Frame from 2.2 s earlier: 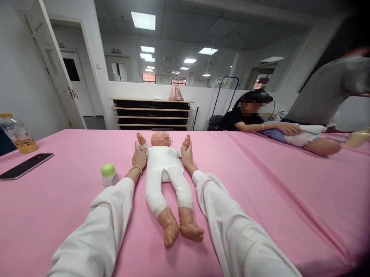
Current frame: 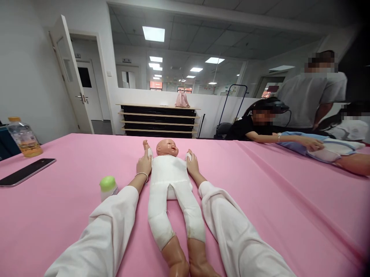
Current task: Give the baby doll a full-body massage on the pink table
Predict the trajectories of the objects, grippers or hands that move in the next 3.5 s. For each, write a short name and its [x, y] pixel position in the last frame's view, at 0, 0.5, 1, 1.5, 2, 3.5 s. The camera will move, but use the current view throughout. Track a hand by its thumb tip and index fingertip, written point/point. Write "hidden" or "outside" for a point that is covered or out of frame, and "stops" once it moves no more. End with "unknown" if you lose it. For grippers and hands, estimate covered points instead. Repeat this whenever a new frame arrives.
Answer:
left hand: [151, 156]/[146, 148] [150, 157]/[146, 150] [145, 171]/[149, 169] [150, 166]/[146, 156] [150, 155]/[146, 151] [149, 162]/[144, 152]
right hand: [188, 156]/[188, 150] [189, 158]/[195, 151] [190, 174]/[191, 160] [189, 170]/[197, 155] [187, 157]/[191, 152] [190, 165]/[195, 154]

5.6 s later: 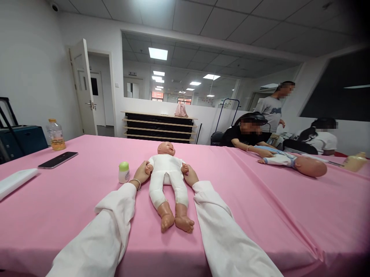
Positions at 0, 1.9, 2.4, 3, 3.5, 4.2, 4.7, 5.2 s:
left hand: [147, 171]/[150, 164] [148, 172]/[150, 166] [148, 172]/[150, 166] [147, 171]/[150, 165] [152, 154]/[148, 150] [152, 153]/[151, 153] [151, 160]/[147, 152] [148, 166]/[150, 161]

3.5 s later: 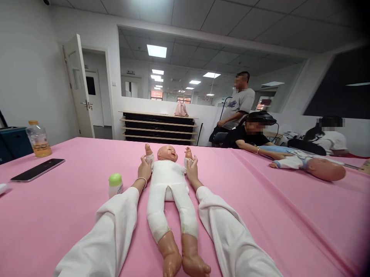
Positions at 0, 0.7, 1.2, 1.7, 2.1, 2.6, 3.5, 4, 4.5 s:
left hand: [151, 161]/[146, 156] [151, 159]/[149, 158] [150, 168]/[145, 158] [145, 176]/[149, 169] [150, 160]/[142, 153] [151, 158]/[151, 159] [147, 178]/[149, 171] [139, 165]/[136, 167] [140, 166]/[136, 160]
right hand: [188, 160]/[193, 154] [186, 163]/[188, 156] [187, 172]/[199, 159] unknown

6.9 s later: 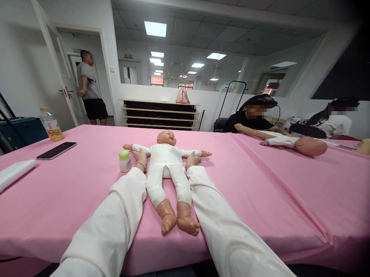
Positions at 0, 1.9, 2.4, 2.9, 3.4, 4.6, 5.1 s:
left hand: [164, 142]/[163, 138] [154, 147]/[152, 137] [155, 149]/[161, 143] [147, 146]/[145, 141] [153, 147]/[150, 136] [145, 148]/[134, 140] [153, 149]/[158, 141]
right hand: [187, 147]/[190, 144] [181, 151]/[182, 140] [178, 152]/[172, 144] [195, 151]/[198, 147] [181, 151]/[181, 141] [192, 149]/[198, 146] [179, 152]/[174, 144]

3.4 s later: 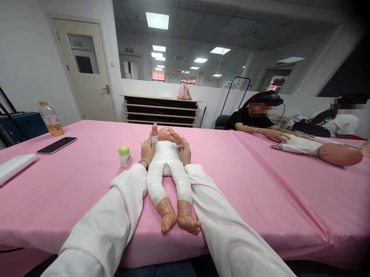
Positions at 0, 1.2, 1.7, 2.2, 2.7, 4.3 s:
left hand: [153, 143]/[150, 132] [145, 144]/[135, 136] [154, 146]/[159, 137] [147, 143]/[141, 135] [152, 141]/[146, 131] [151, 141]/[145, 131]
right hand: [182, 147]/[182, 137] [193, 146]/[199, 142] [179, 149]/[175, 140] [187, 146]/[192, 140] [185, 147]/[189, 137] [186, 147]/[191, 136]

